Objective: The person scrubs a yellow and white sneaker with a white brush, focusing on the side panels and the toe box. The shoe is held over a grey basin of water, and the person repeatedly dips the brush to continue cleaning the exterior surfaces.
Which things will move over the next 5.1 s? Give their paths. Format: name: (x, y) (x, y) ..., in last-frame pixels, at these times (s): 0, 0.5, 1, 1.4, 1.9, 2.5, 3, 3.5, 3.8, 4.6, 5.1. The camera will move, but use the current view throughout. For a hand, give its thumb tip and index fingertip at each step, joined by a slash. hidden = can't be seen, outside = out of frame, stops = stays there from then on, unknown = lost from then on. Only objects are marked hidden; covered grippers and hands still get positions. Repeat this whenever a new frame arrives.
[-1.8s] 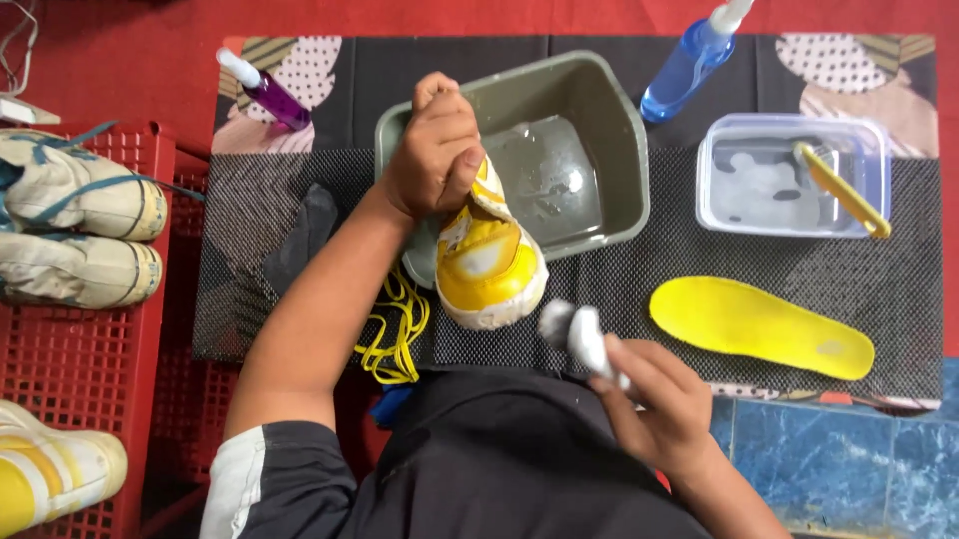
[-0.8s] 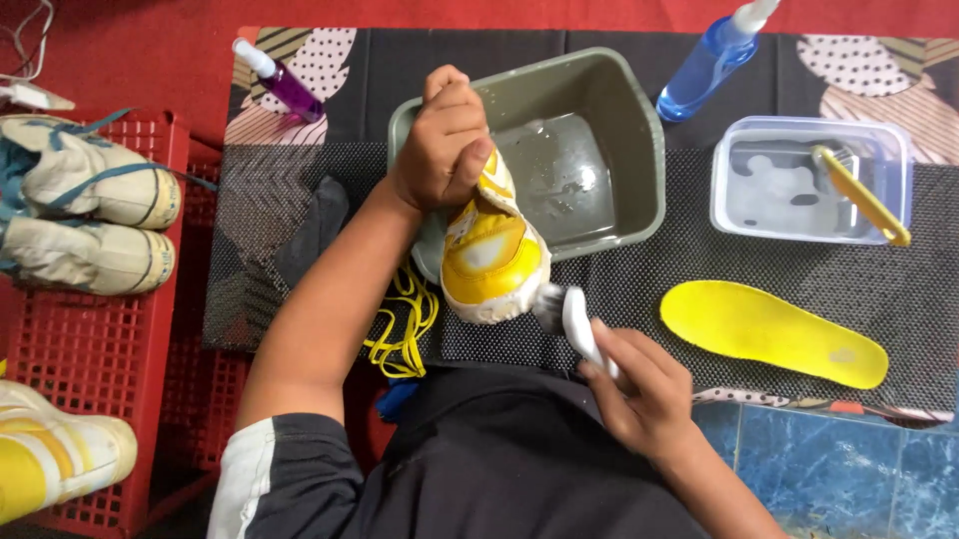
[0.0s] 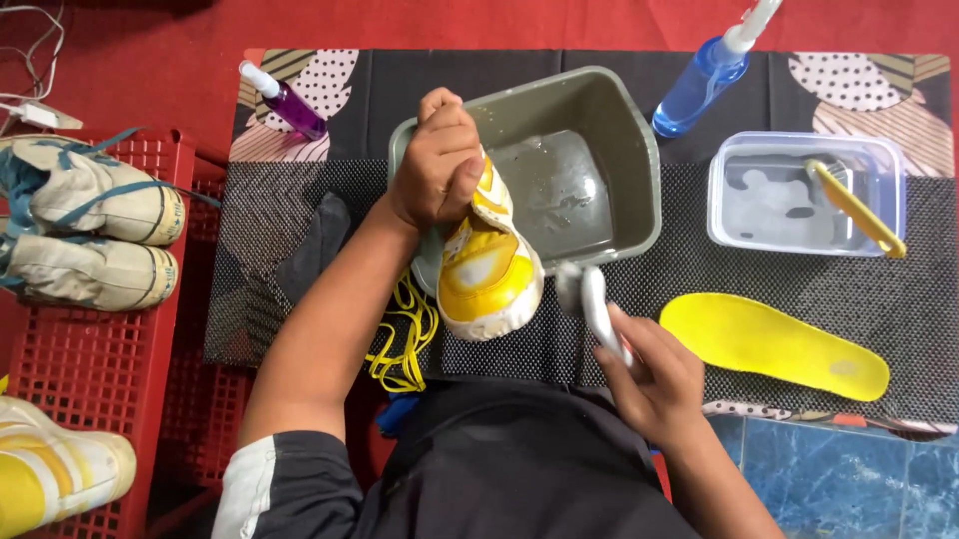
white scrub brush: (595, 308) (577, 295) (582, 326) (575, 298) (594, 318) (589, 305) (577, 287) (576, 324) (576, 323) (595, 284) (583, 295)
right hand: (602, 347)/(614, 312) (592, 340)/(597, 299) (593, 367)/(606, 330) (585, 340)/(593, 303) (602, 364)/(613, 327) (598, 351)/(608, 314) (588, 336)/(595, 292) (585, 368)/(594, 330) (586, 365)/(597, 327) (602, 330)/(610, 292) (597, 343)/(603, 308)

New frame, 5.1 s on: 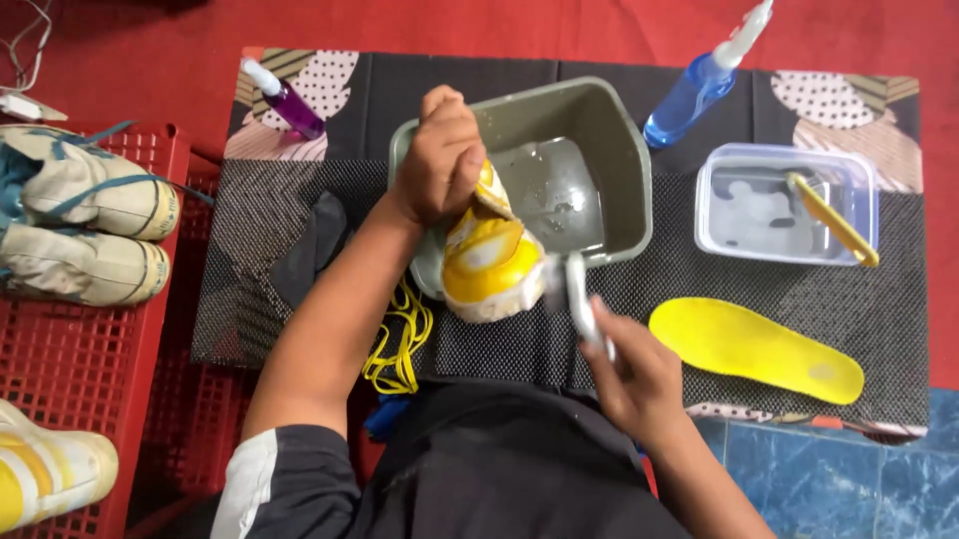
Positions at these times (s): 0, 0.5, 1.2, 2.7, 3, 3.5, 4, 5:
white scrub brush: (578, 298) (597, 311) (583, 303) (620, 301) (610, 289) (574, 319) (610, 311) (600, 324)
right hand: (591, 345)/(598, 310) (599, 355)/(612, 321) (585, 348)/(596, 310) (616, 347)/(632, 309) (608, 338)/(622, 299) (591, 368)/(601, 330) (627, 366)/(639, 327) (630, 380)/(631, 332)

